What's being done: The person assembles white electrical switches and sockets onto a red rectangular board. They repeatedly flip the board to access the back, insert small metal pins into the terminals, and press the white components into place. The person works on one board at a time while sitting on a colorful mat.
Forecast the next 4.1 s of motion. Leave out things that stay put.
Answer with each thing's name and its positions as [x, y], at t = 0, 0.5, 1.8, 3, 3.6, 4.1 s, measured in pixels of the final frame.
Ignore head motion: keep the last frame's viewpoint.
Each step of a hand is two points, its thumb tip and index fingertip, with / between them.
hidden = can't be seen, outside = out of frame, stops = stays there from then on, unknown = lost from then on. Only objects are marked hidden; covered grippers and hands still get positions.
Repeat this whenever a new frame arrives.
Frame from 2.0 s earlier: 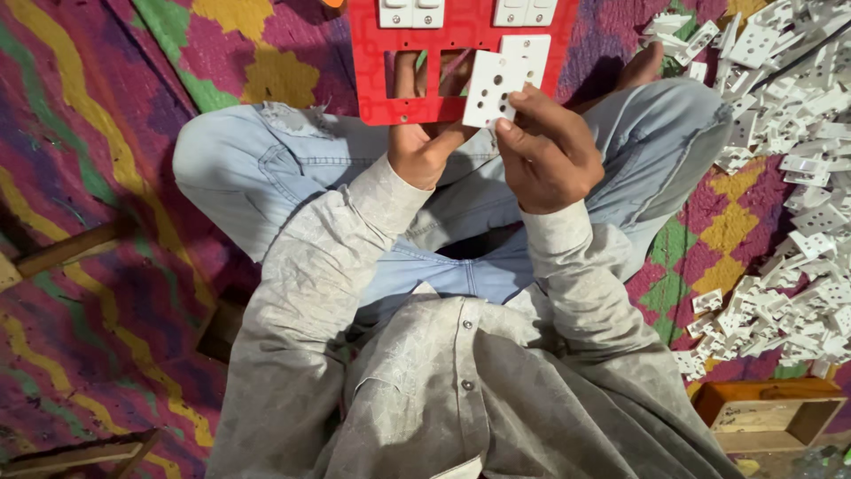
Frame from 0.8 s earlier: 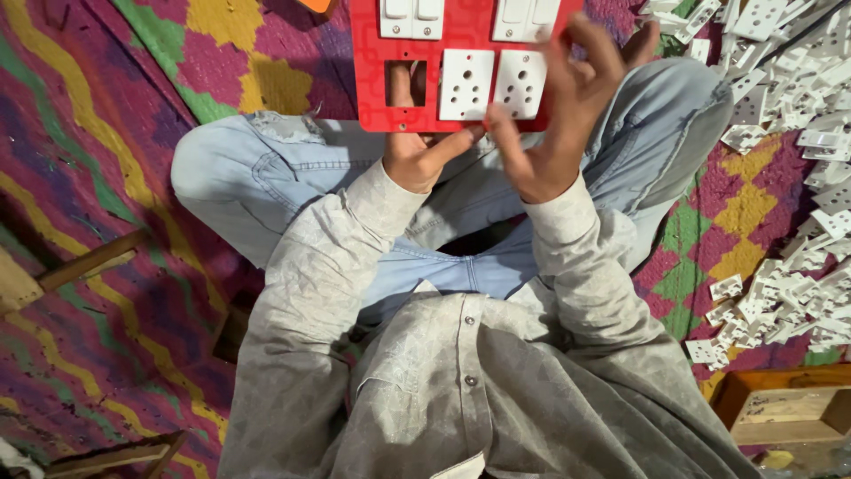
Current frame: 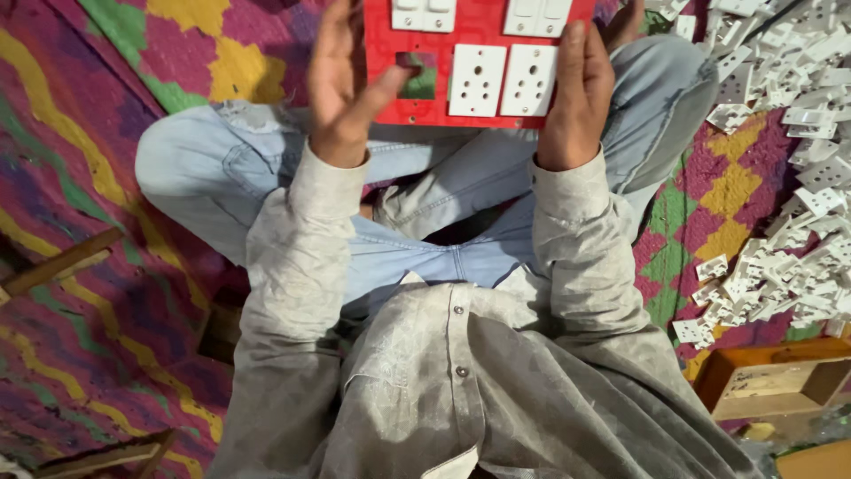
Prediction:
red rectangular switchboard: [476, 37] [442, 37] [452, 30] [450, 41] [477, 23] outside
white five-pin socket: [476, 81] [452, 73] [404, 78] [429, 105] [450, 109] [379, 43]
left hand: [399, 79]/outside [397, 56]/[350, 11] [365, 51]/[376, 21] [418, 98]/[376, 49] [424, 96]/[385, 41] [380, 24]/outside
right hand: [579, 37]/[545, 17] [442, 109]/[471, 31] [416, 80]/[432, 53] [496, 52]/[515, 6] [543, 37]/outside [730, 37]/[727, 41]

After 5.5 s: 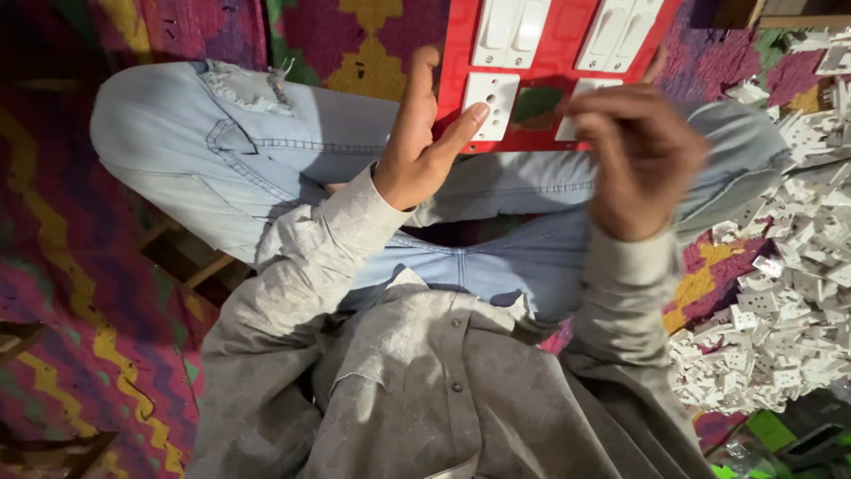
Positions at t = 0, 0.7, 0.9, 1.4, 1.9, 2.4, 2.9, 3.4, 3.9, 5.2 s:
red rectangular switchboard: [553, 64] [550, 57] [543, 59] [577, 99] [547, 48] [546, 81] [535, 79] [527, 86] [476, 94] [483, 118]
white five-pin socket: [488, 106] [486, 106] [479, 107] [482, 100] [485, 93] [483, 125] [481, 140] [492, 129] [425, 59] [438, 92]
left hand: [481, 112]/[463, 58] [476, 117]/[458, 71] [494, 120]/[473, 66] [558, 137]/[544, 64] [500, 150]/[423, 22] [479, 187]/[498, 94] [480, 202]/[506, 120] [467, 142]/[494, 105] [397, 32]/[411, 64] [395, 105]/[410, 90]
right hand: [592, 111]/[593, 107] [495, 110]/[507, 93] [503, 121]/[520, 93] [563, 111]/[614, 45] [611, 31]/outside [587, 69]/[625, 26] [575, 64]/[601, 8] [544, 54]/[553, 32] [657, 5]/[624, 19] [705, 221]/[711, 219]

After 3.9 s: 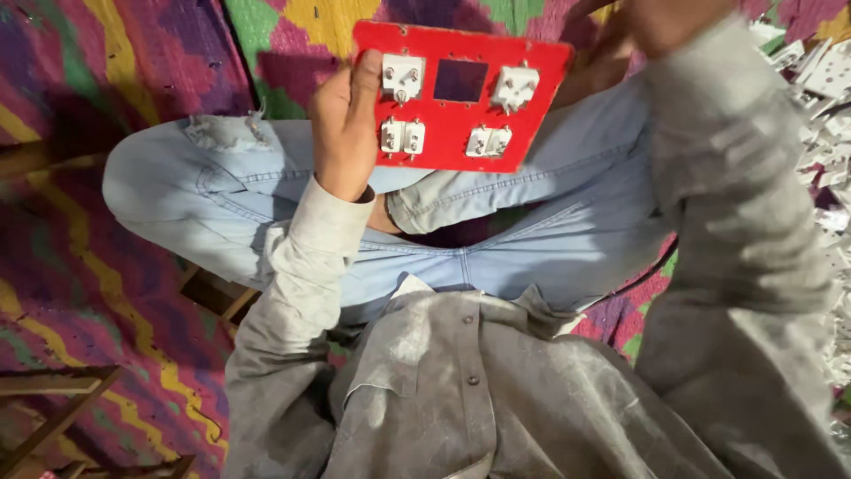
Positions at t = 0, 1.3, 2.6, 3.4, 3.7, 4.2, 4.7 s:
red rectangular switchboard: [455, 97] [470, 117] [455, 135] [429, 117] [427, 116] [424, 111] [421, 110]
white five-pin socket: [402, 77] [422, 103] [416, 126] [407, 100] stops
left hand: [370, 60]/[392, 85] [385, 124]/[397, 108] [388, 131]/[408, 140] [385, 138]/[398, 138] [395, 142]/[399, 150] [398, 144]/[400, 154] [405, 149]/[401, 154]
right hand: outside [748, 174]/[755, 171] [709, 176]/[723, 171] [415, 139]/[417, 127] [417, 136]/[420, 124] [412, 136]/[420, 125] [419, 134]/[424, 126]

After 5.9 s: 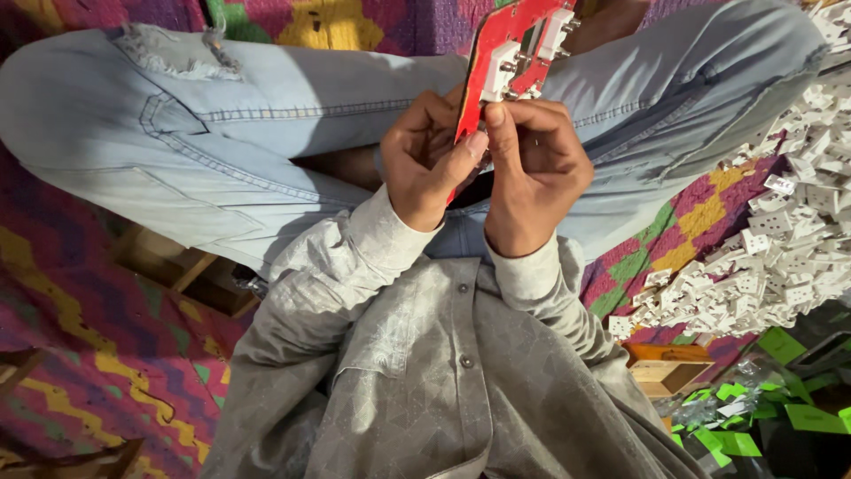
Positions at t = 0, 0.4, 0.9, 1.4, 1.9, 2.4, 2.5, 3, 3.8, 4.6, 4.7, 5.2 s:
red rectangular switchboard: [508, 87] [508, 80] [513, 88] [512, 89] [514, 91] [513, 93] [513, 94] [515, 95] [593, 58] [494, 171] [507, 167] [516, 158]
white five-pin socket: [501, 72] [504, 70] [501, 74] [498, 73] [499, 74] [499, 78] [499, 78] [501, 80] hidden [489, 129] [500, 127] [521, 129]
left hand: [474, 140]/[456, 135] [472, 136]/[460, 130] [470, 130]/[458, 140] [466, 129]/[458, 140] [467, 129]/[458, 141] [466, 131]/[459, 143] [465, 132]/[459, 144] [466, 133]/[457, 147] [513, 161]/[489, 103] [475, 132]/[472, 112] [479, 138]/[476, 108] [506, 139]/[503, 108]
right hand: [496, 114]/[503, 113] [497, 138]/[515, 101] [460, 160]/[501, 119] [459, 159]/[511, 117] [458, 160]/[507, 124] [457, 160]/[504, 128] [456, 160]/[495, 134] [461, 163]/[504, 132] [588, 185]/[593, 116] unknown

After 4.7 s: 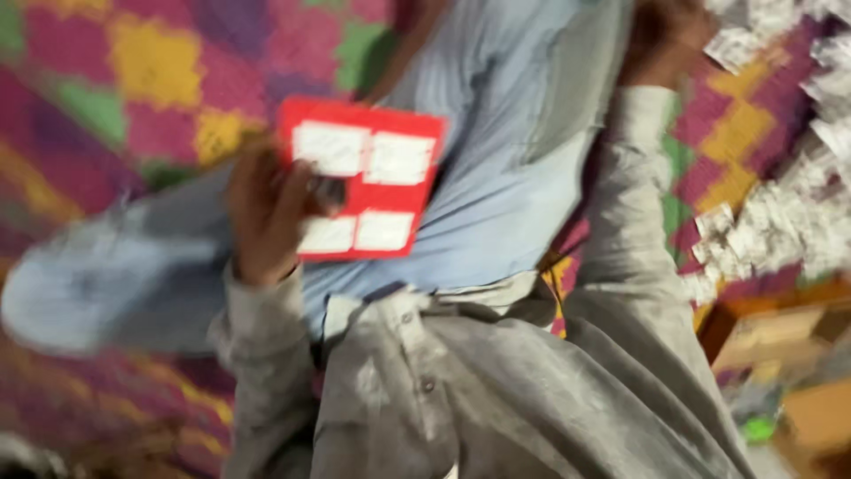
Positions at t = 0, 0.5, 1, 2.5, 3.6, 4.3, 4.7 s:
red rectangular switchboard: [359, 180] [333, 175] [312, 172] [307, 157] [280, 140] [230, 189] [269, 194]
white five-pin socket: [330, 148] [324, 147] [299, 141] [301, 123] [304, 77] [251, 132] [290, 135]
left hand: [309, 167]/[295, 141] [315, 161]/[303, 135] [301, 159]/[279, 129] [395, 206]/[261, 119] [253, 122]/[333, 74] [136, 233]/[257, 120] [201, 254]/[252, 180]
right hand: outside/[678, 1] [773, 11]/[771, 15] [311, 146]/[305, 135] [309, 103]/[313, 89] [660, 59]/[653, 67] [532, 51]/[535, 37] [292, 126]/[291, 116]

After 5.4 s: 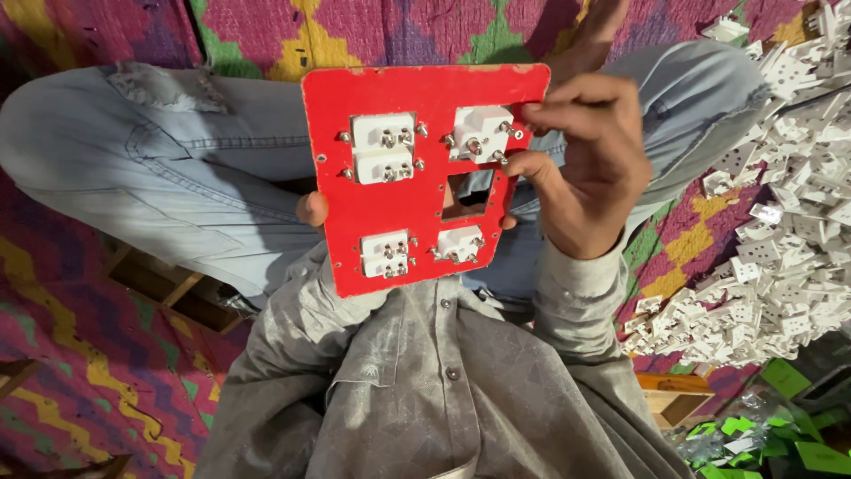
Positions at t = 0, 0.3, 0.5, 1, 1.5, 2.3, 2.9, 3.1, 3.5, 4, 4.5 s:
left hand: [309, 204]/[396, 156] [316, 195]/[405, 147] [316, 193]/[404, 141] [321, 184]/[409, 131] [323, 182]/[412, 131] [324, 178]/[411, 124] [321, 174]/[406, 122] [322, 174]/[404, 120] [324, 171]/[406, 119] [330, 168]/[410, 117] [335, 166]/[414, 113]
right hand: [508, 152]/[535, 122] [519, 136]/[524, 126] [520, 140]/[533, 127] [518, 142]/[528, 134] [526, 137]/[538, 124] [520, 155]/[564, 117] [515, 177]/[550, 145] [513, 183]/[550, 129] [517, 188]/[562, 135] [507, 193]/[561, 128] [499, 191]/[550, 131]

